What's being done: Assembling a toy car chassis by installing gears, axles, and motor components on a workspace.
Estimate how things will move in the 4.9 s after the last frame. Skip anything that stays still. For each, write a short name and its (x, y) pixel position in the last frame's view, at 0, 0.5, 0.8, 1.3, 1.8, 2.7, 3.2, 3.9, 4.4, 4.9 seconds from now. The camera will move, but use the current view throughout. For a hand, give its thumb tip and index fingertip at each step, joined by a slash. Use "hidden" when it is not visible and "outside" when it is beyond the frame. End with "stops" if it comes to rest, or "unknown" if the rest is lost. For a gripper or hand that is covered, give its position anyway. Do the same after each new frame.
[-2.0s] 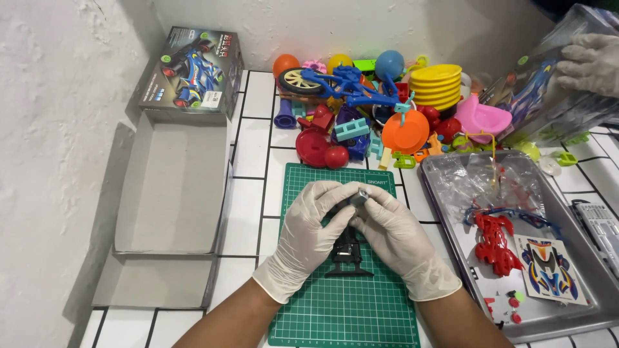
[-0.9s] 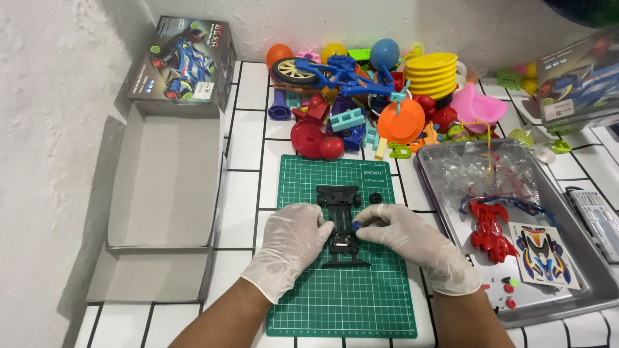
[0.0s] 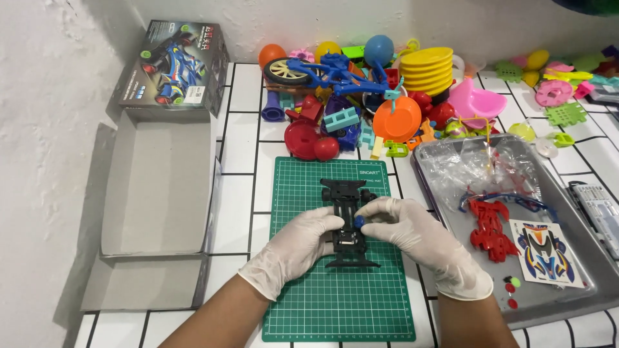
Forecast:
black toy car chassis: (346, 221) (340, 211) (338, 209) (339, 210) (339, 208) (343, 208) (335, 199) (329, 195) (335, 195) (334, 193)
small silver motor with blue cap: (359, 222) (356, 236) (351, 239) (360, 222) (340, 227) (340, 218) stops
left hand: (356, 220)/(357, 207) (337, 210)/(350, 199) (336, 208)/(349, 196) (334, 209)/(348, 198) (335, 206)/(350, 197) (350, 229)/(359, 205) (353, 216)/(353, 190) (347, 213)/(346, 188) (343, 213)/(347, 188) (349, 217)/(342, 189)
right hand: (362, 232)/(357, 216) (359, 246)/(346, 231) (354, 247)/(343, 233) (361, 233)/(353, 215) (345, 234)/(341, 214) (353, 236)/(348, 224) (340, 241)/(329, 200) unknown

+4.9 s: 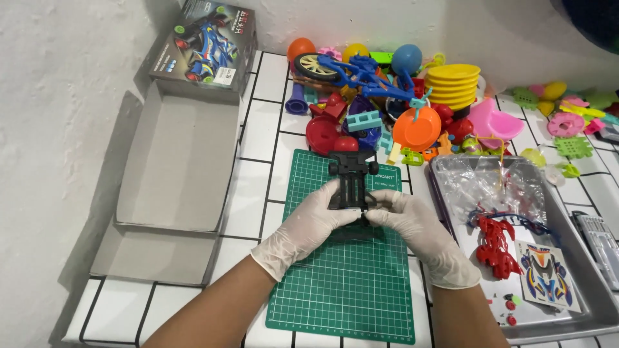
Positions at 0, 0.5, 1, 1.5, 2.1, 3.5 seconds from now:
left hand: (368, 216)/(362, 188) (374, 215)/(362, 185) (368, 212)/(361, 180) (354, 213)/(367, 171) (366, 204)/(366, 173) (361, 208)/(360, 174)
right hand: (363, 213)/(360, 198) (357, 216)/(356, 200) (359, 208)/(357, 197) (356, 212)/(358, 190) (356, 211)/(362, 182) (353, 212)/(357, 192)

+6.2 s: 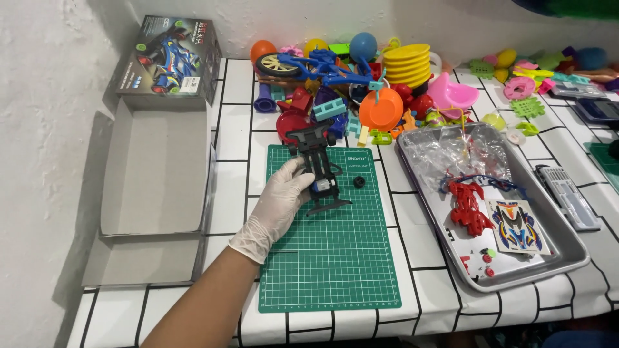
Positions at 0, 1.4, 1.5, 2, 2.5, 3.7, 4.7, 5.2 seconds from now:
black toy car chassis: (318, 168) (323, 196) stops
small silver motor with blue cap: (322, 185) (330, 210) stops
metal axle with black wheel: (279, 251) (279, 251) (279, 251) (279, 251) (279, 251) hidden (309, 165) (329, 173)
small light green gear: (490, 253) (490, 253) (490, 253) (490, 253) hidden (464, 253) (355, 160) (347, 176)
left hand: (320, 176)/(322, 153) (282, 151)/(289, 160) (284, 152)/(291, 156) (296, 159)/(303, 155) (299, 161)/(303, 148) (292, 238)/(289, 216) (304, 165)/(311, 168) (324, 178)/(327, 181)
right hand: outside (344, 219)/(341, 212) (341, 222)/(341, 215) (343, 214)/(344, 210) (469, 239)/(465, 229) (468, 259)/(464, 250) (359, 162)/(353, 158) (352, 178)/(352, 176)

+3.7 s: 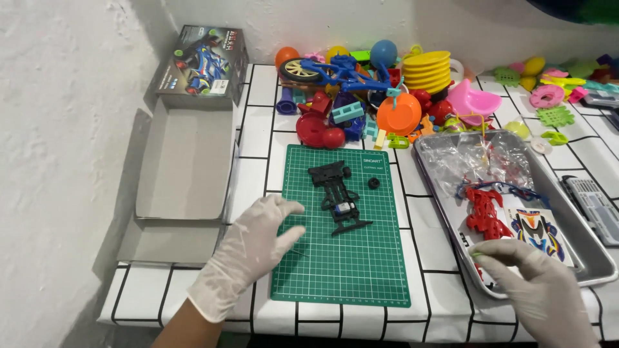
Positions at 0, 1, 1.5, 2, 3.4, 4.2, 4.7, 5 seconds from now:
black toy car chassis: (339, 196) (339, 196) (339, 196) (339, 196) (344, 217) (335, 219) (337, 218) (344, 215)
small silver motor with blue cap: (342, 208) (342, 208) (342, 208) (342, 208) (356, 226) (347, 202) (350, 206) (352, 208)
metal axle with black wheel: hidden (323, 159) (341, 168) (342, 167) (343, 186) (323, 171) (344, 184) (380, 211)
small light green gear: (476, 255) (368, 158) (361, 172) (361, 176) hidden hidden hidden hidden
left hand: (304, 229)/(303, 209) (319, 160)/(326, 164) (337, 173)/(340, 176) (338, 172)/(341, 174) (337, 188)/(336, 191) (325, 171)/(329, 174) (345, 183)/(346, 183) (364, 226)/(337, 192)
right hand: (479, 261)/(476, 252) (373, 161)/(367, 157) (365, 176)/(366, 174) (362, 183)/(358, 169) (391, 213)/(390, 227) (356, 168)/(350, 164) (349, 199)/(347, 197) (383, 222)/(386, 217)

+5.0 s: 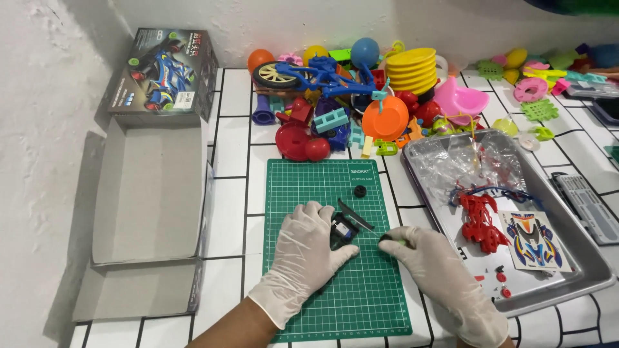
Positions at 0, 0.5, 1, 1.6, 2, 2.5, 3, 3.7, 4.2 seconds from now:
black toy car chassis: (336, 238) (335, 237) (334, 241) (343, 247) (342, 251) (335, 258) (332, 261) stops
small silver motor with blue cap: (343, 230) (344, 230) (344, 230) (356, 239) (357, 240) (350, 243) (348, 246) stops
metal axle with black wheel: (375, 235) (379, 253) (374, 246) (375, 243) (374, 245) (361, 254) stops
small light green gear: hidden (408, 263) (405, 259) (400, 254) (399, 257) hidden hidden (349, 222) (344, 220)
left hand: (358, 247)/(326, 211) (351, 246)/(330, 215) (343, 239)/(335, 212) (354, 243)/(354, 214) (355, 242)/(355, 220) (348, 245)/(353, 232) (349, 249)/(351, 232) (345, 243)/(341, 223) (348, 226)/(349, 221)
right hand: (379, 246)/(381, 236) (386, 263)/(386, 266) (382, 257)/(386, 247) (383, 254)/(384, 241) (380, 257)/(382, 247) (407, 250)/(397, 226) (378, 239)/(375, 230) (355, 228)/(353, 223) (343, 227)/(343, 220)

